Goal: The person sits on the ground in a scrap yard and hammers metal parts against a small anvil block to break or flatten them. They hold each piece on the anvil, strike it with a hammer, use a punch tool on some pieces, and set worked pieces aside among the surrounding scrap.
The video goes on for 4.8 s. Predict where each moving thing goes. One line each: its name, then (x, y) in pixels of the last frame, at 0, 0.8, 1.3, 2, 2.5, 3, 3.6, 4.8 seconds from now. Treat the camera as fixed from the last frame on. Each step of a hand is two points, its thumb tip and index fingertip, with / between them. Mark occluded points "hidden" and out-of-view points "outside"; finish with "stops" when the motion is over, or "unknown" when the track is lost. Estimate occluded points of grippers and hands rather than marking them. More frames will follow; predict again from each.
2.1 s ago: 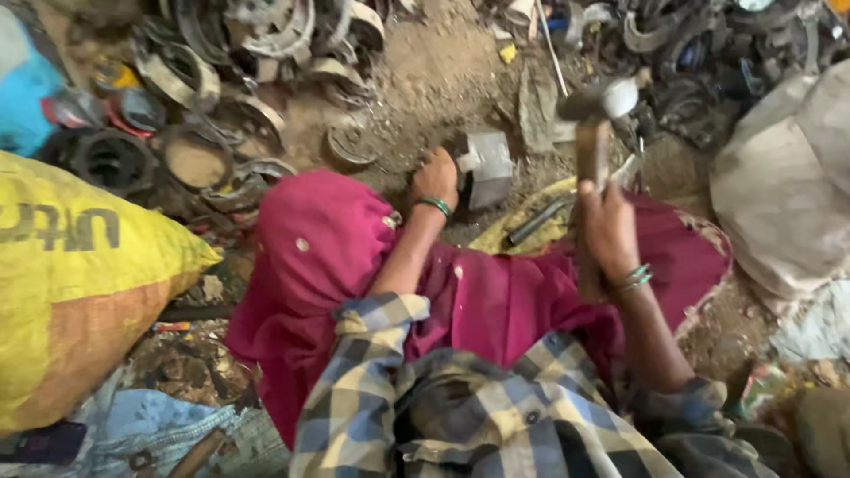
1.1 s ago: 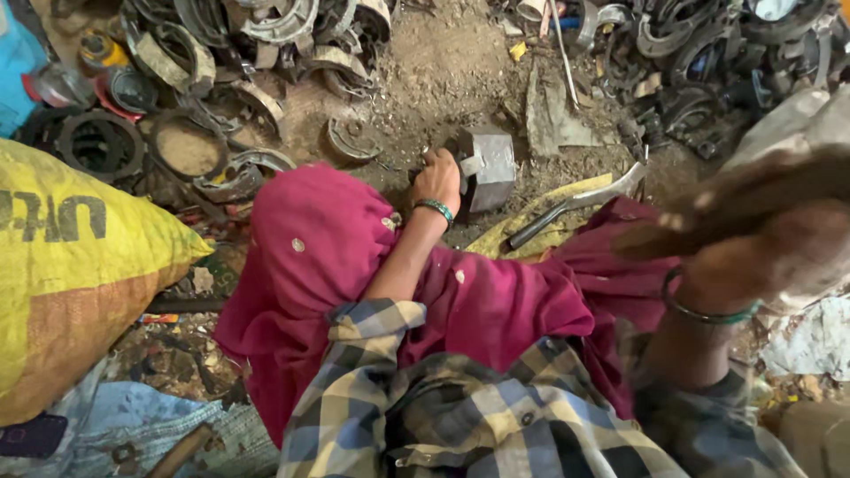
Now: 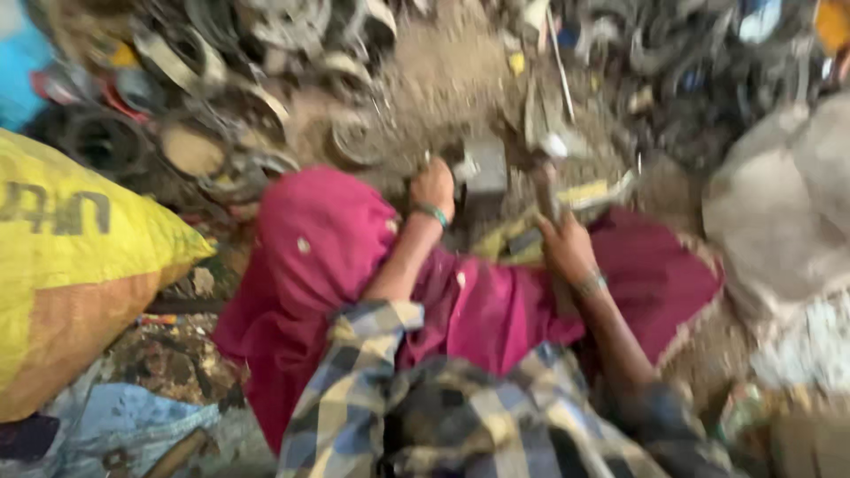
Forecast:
wooden-handled hammer: (547, 189) (545, 184) (767, 193) (769, 201) (681, 159) (561, 185) (545, 189) (757, 177)
right hand: (535, 210)/(555, 213) (538, 208)/(553, 211) (651, 199)/(636, 193) (702, 206)/(681, 181) (656, 209)/(640, 207) (546, 210)/(552, 209) (547, 209)/(553, 216) (726, 210)/(696, 201)

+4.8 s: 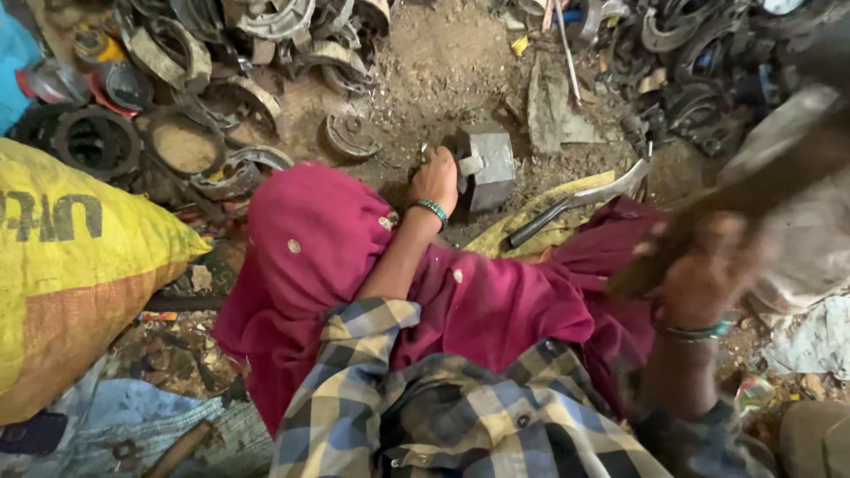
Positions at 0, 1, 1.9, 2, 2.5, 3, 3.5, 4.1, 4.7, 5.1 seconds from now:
wooden-handled hammer: (764, 186) (545, 195) (564, 233) (571, 250) (748, 213) (626, 158) (538, 176) (686, 170) (768, 192) (569, 159)
left hand: (445, 168)/(443, 156) (439, 178)/(436, 158) (437, 177)/(436, 158) (437, 176)/(436, 157) (443, 172)/(441, 154) (444, 161)/(443, 143) (442, 160)/(446, 147) (445, 168)/(444, 152) (445, 160)/(445, 152) (448, 150)/(448, 146)
right hand: (728, 220)/(699, 208) (546, 219)/(546, 232) (540, 267)/(546, 255) (546, 273)/(560, 250) (638, 245)/(661, 217) (604, 214)/(603, 212) (522, 204)/(539, 197) (584, 200)/(575, 214) (697, 208)/(655, 196) (565, 203)/(567, 202)

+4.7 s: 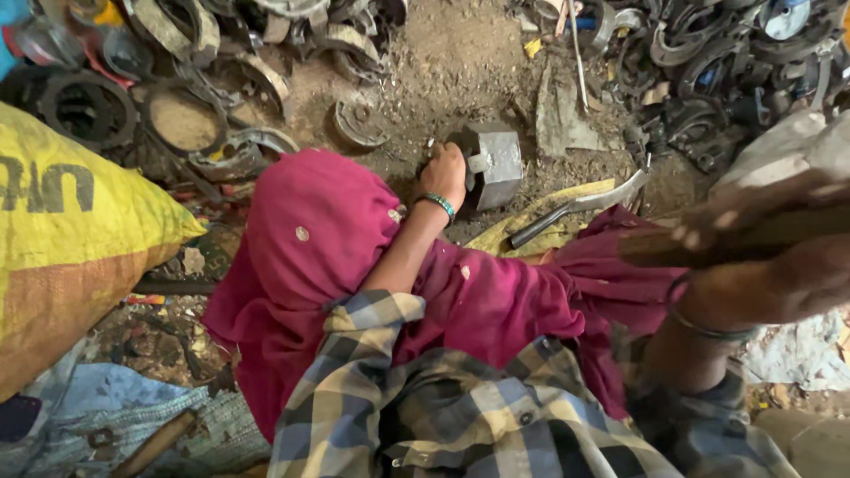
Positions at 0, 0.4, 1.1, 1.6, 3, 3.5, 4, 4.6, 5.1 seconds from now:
wooden-handled hammer: (784, 219) (576, 169) (563, 175) (699, 171) (789, 231) (608, 156) (520, 177) (751, 180) (586, 196)
left hand: (451, 160)/(452, 152) (455, 150)/(455, 146) (456, 167)/(455, 146) (458, 171)/(453, 147) (461, 180)/(452, 151) (465, 175)/(455, 147) (464, 174)/(455, 143) (466, 175)/(462, 147) (473, 186)/(469, 156)
right hand: (713, 229)/(670, 213) (568, 212)/(569, 211) (553, 206)/(559, 212) (632, 196)/(606, 211) (767, 220)/(741, 194) (604, 209)/(592, 217) (524, 205)/(537, 209) (715, 235)/(688, 219) (593, 229)/(592, 225)

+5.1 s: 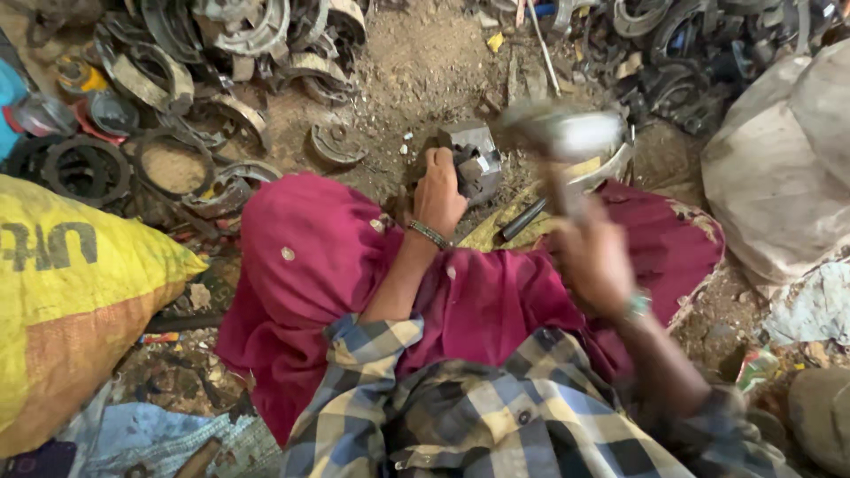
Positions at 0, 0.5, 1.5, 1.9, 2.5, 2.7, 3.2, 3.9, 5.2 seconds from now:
wooden-handled hammer: (563, 183) (770, 190) (528, 186) (539, 223) (510, 219) stops
metal brake shoe wrapped in dark rag: (466, 173) (468, 171) (448, 173) (442, 174) (444, 182) (448, 187) (450, 190) (477, 194) (477, 198)
left hand: (459, 189)/(450, 161) (457, 190)/(449, 162) (446, 184)/(431, 156) (446, 187)/(425, 151) (429, 184)/(424, 156) (433, 187)/(431, 159) (445, 175)/(440, 157) (471, 202)/(480, 199) (473, 196)/(459, 162)
right hand: (575, 214)/(575, 211) (693, 222)/(659, 197) (530, 218)/(534, 223) (541, 207)/(527, 227) (504, 216)/(519, 230) (514, 214)/(528, 212) (479, 224)/(498, 189) (487, 223)/(504, 202) (485, 220)/(496, 196)

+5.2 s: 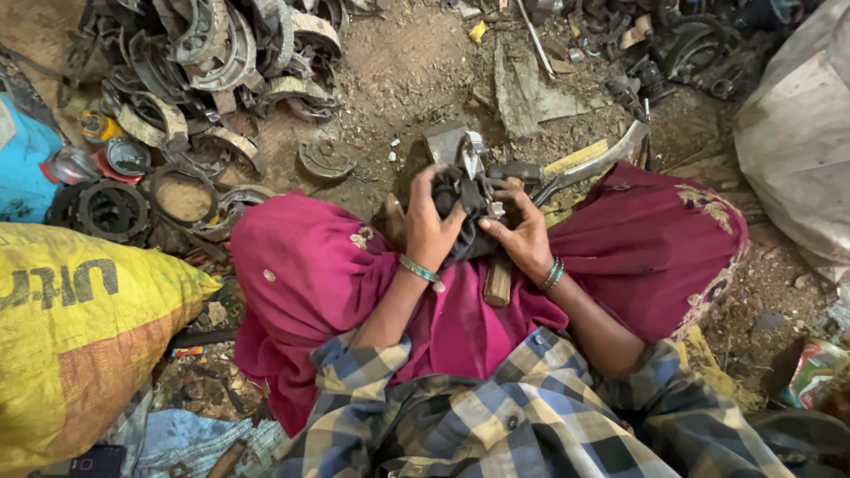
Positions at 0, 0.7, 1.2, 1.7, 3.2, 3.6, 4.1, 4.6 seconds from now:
wooden-handled hammer: (507, 220) (507, 220) (508, 218) (530, 212) (523, 182) (564, 192) (528, 206) (510, 223)
metal brake shoe wrapped in dark rag: (469, 202) (457, 197) (438, 195) (424, 185) (431, 188) (435, 194) (434, 190) (427, 189)
left hand: (463, 202)/(445, 168) (478, 227)/(441, 186) (438, 191)/(419, 178) (423, 191)/(402, 171) (431, 193)/(406, 168) (432, 201)/(408, 174) (438, 189)/(410, 173) (436, 188)/(405, 179)
right hand: (480, 223)/(491, 197) (485, 242)/(465, 206) (514, 206)/(521, 186) (514, 203)/(512, 207) (524, 230)/(526, 217) (537, 241)/(552, 208) (532, 221)/(525, 232) (506, 212)/(498, 236)

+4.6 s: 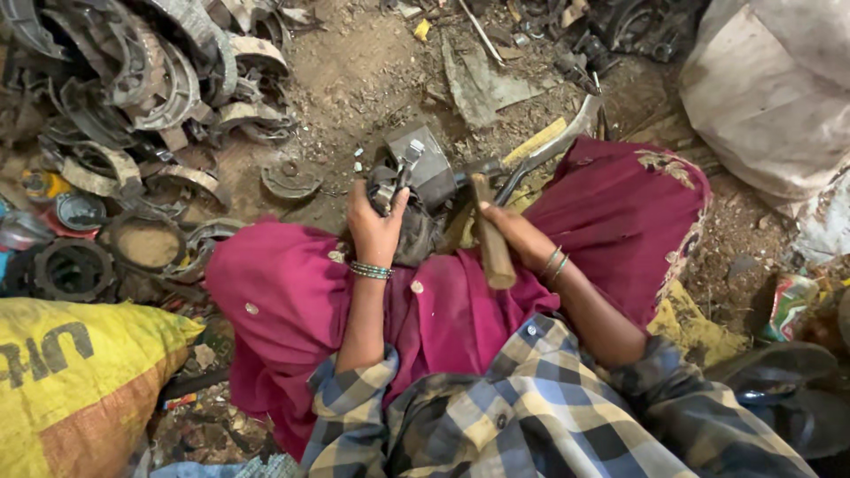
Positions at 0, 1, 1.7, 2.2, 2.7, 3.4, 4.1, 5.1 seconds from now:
wooden-handled hammer: (486, 212) (466, 219) stops
dark-handled screwdriver: (599, 104) (599, 104) (599, 104) (607, 101) (572, 141) (464, 182) (458, 172) (465, 177)
left hand: (407, 190)/(374, 186) (399, 196)/(360, 188) (408, 196)/(372, 190) (402, 188)/(370, 179) (388, 169)/(384, 168) (382, 164)/(379, 164) (400, 181)/(394, 168) (396, 183)/(391, 178)
right hand: (481, 202)/(477, 227) (609, 120)/(614, 117) (581, 148)/(583, 146) (589, 113)/(616, 58) (566, 159)/(560, 121) (489, 203)/(480, 176) (478, 192)/(474, 175) (488, 193)/(484, 179)

